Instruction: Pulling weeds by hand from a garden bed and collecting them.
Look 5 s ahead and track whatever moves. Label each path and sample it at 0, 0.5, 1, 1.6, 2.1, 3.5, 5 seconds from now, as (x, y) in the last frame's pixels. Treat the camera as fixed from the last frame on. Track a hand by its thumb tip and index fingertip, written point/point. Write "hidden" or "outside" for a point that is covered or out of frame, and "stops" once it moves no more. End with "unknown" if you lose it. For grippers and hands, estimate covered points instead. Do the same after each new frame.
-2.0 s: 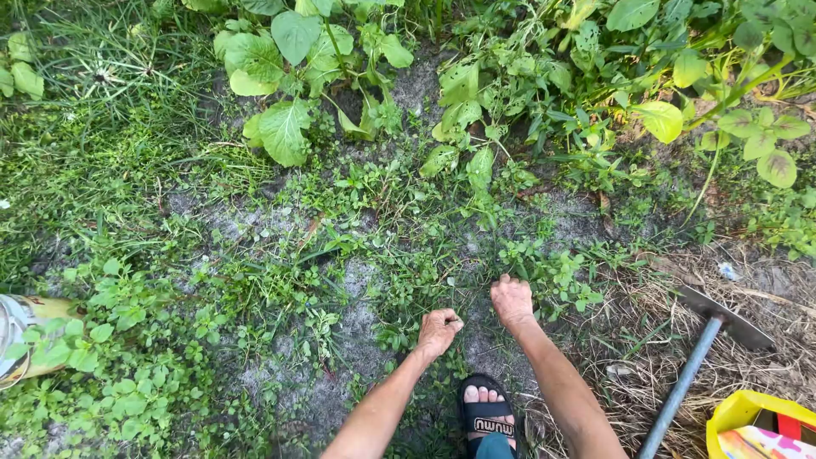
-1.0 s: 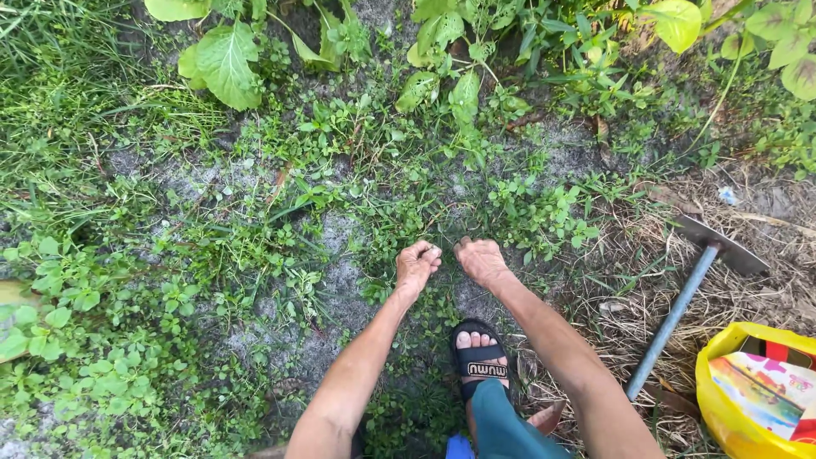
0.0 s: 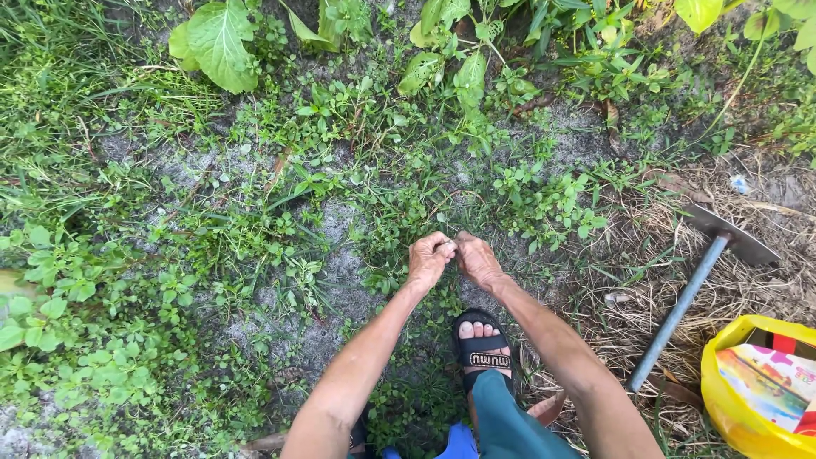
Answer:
bunch of green weeds with a long stem: (445, 237) (443, 237) (438, 215) (446, 237) stops
left hand: (451, 244)/(454, 247) (447, 227)/(452, 244) (438, 224)/(447, 230) (446, 246)/(455, 252) (440, 248)/(449, 252) (445, 249)/(455, 253) (447, 237)/(454, 242)
right hand: (457, 252)/(452, 255) (439, 261)/(433, 268) (505, 233)/(493, 197) (504, 229)/(508, 237) (487, 231)/(483, 210) (502, 220)/(497, 223) (517, 219)/(515, 220)

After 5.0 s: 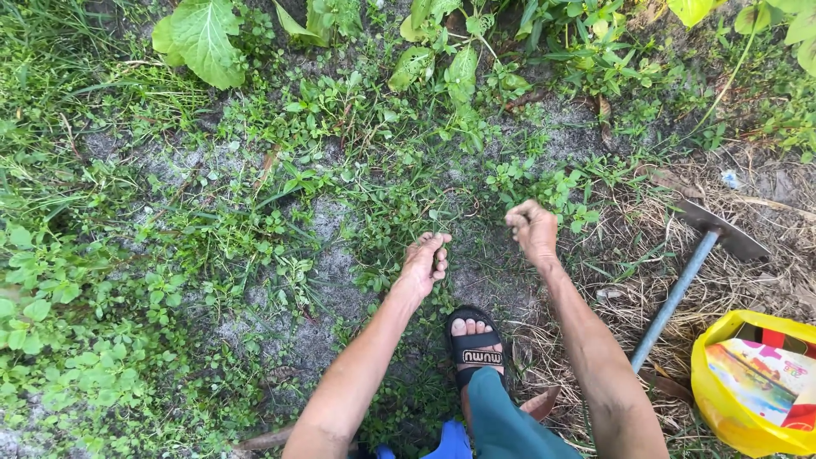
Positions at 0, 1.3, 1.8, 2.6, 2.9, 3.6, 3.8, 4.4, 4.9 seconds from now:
bunch of green weeds with a long stem: (436, 229) (424, 224) (423, 226) (427, 231) (427, 232) (424, 240) (398, 233) (378, 243) (404, 238)
left hand: (439, 232)/(446, 237) (425, 228)/(438, 236) (423, 232)/(437, 238) (426, 238)/(440, 245) (426, 241)/(439, 248) (426, 248)/(439, 259) (399, 247)/(410, 255) (374, 262)/(393, 274) (405, 251)/(421, 262)
right hand: (509, 213)/(507, 214) (478, 210)/(485, 184) (478, 206)/(479, 207) (506, 242)/(501, 251) (490, 218)/(491, 210) (434, 286)/(428, 277) (434, 283)/(425, 257) (478, 226)/(481, 222) (482, 215)/(481, 201)

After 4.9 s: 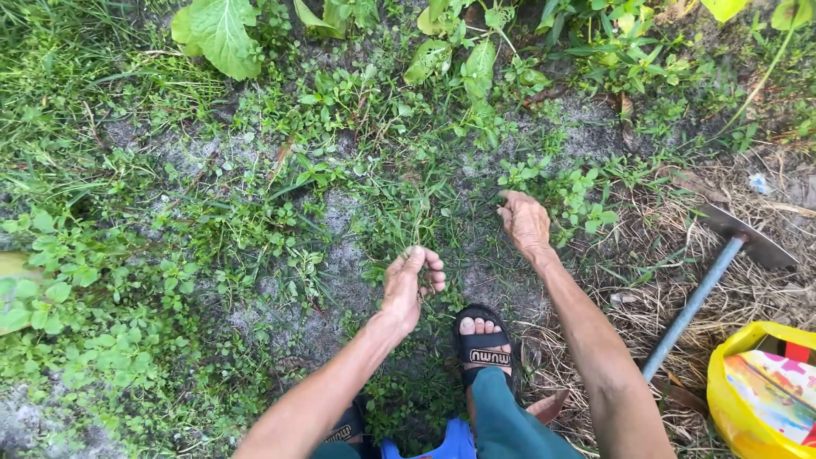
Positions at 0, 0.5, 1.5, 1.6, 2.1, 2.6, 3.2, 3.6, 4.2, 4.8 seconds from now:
left hand: (417, 245)/(433, 257) (411, 249)/(427, 260) (421, 256)/(438, 266) (420, 257)/(436, 267) (421, 260)/(436, 270) (420, 262)/(435, 271) (423, 256)/(437, 267) (422, 259)/(437, 269) (425, 260)/(441, 271) (428, 256)/(443, 265)
right hand: (499, 210)/(498, 196) (477, 203)/(474, 197) (475, 209)/(471, 209) (475, 210)/(473, 216) (527, 217)/(521, 218) (490, 224)/(490, 222) (479, 191)/(479, 172) (487, 186)/(483, 189) (508, 198)/(502, 202) (474, 191)/(473, 190)

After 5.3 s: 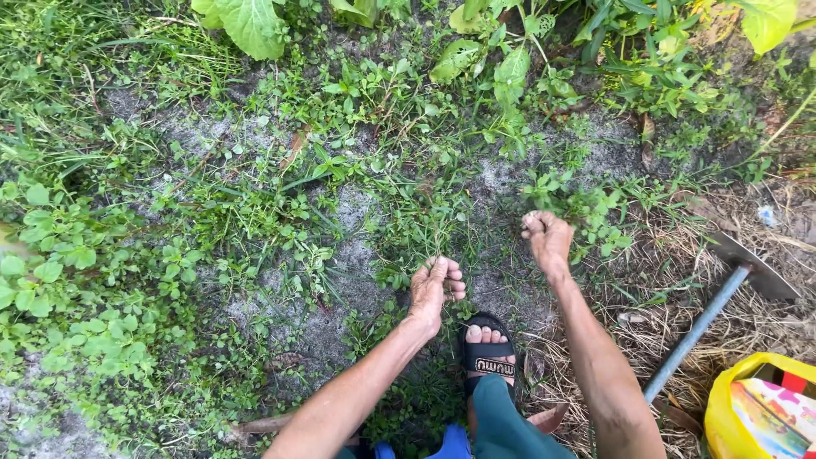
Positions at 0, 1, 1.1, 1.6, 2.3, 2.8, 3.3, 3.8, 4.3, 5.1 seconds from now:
bunch of green weeds with a long stem: (439, 242) (430, 237) (430, 239) (435, 246) (441, 253) (445, 254) (440, 252) (437, 255) (442, 259) (425, 239)
left hand: (439, 257)/(453, 268) (434, 239)/(445, 248) (433, 242)/(443, 251) (438, 250)/(448, 260) (446, 261)/(457, 270) (451, 262)/(461, 272) (446, 262)/(456, 272) (443, 266)/(453, 276) (447, 270)/(457, 280) (428, 248)/(440, 255)
right hand: (528, 216)/(524, 216) (526, 195)/(525, 185) (526, 198)/(525, 196) (538, 213)/(536, 216) (515, 226)/(511, 230) (545, 200)/(548, 188) (519, 198)/(522, 193) (526, 203)/(525, 204) (532, 239)/(523, 226) (491, 232)/(487, 222)

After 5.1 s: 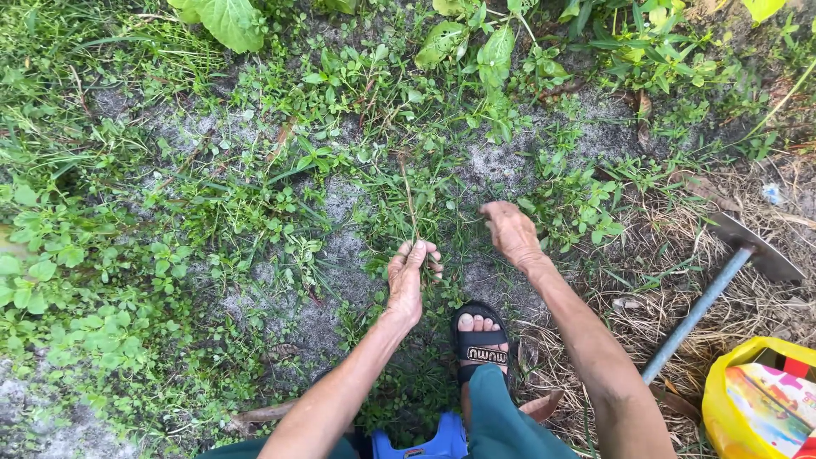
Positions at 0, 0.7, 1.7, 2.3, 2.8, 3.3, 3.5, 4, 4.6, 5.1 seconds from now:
right hand: (486, 222)/(482, 212) (487, 205)/(491, 199) (508, 204)/(506, 203) (475, 204)/(476, 206) (461, 224)/(453, 204) (483, 205)/(481, 205) (526, 200)/(520, 198) (468, 239)/(458, 214) (516, 211)/(519, 206) (506, 237)/(506, 229)

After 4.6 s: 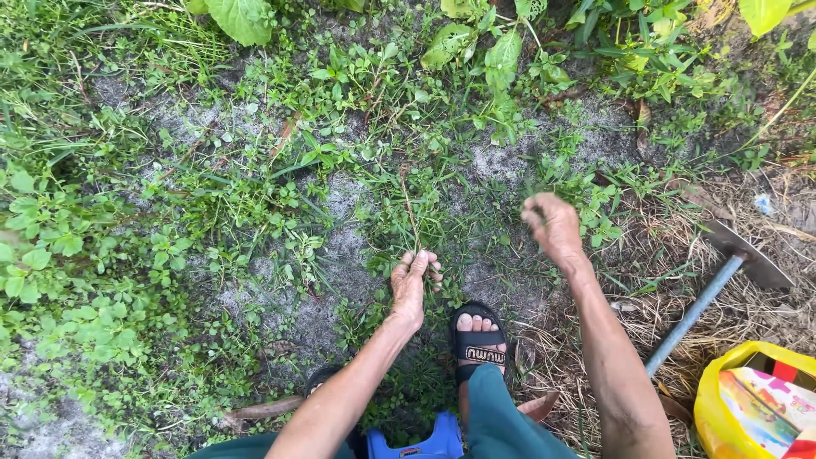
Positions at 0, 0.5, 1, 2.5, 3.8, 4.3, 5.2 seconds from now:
bunch of green weeds with a long stem: (417, 241) (416, 242) (410, 238) (410, 175) hidden hidden hidden
left hand: (421, 252)/(433, 259) (419, 250)/(431, 258) (413, 243)/(425, 251) (398, 152)/(395, 160) (233, 122)/(235, 115) (332, 120)/(331, 122) (456, 287)/(466, 273)
right hand: (519, 214)/(523, 209) (507, 239)/(508, 231) (464, 246)/(463, 236) (424, 177)/(431, 169) (387, 246)/(380, 229) (486, 215)/(480, 209) (484, 240)/(482, 240)

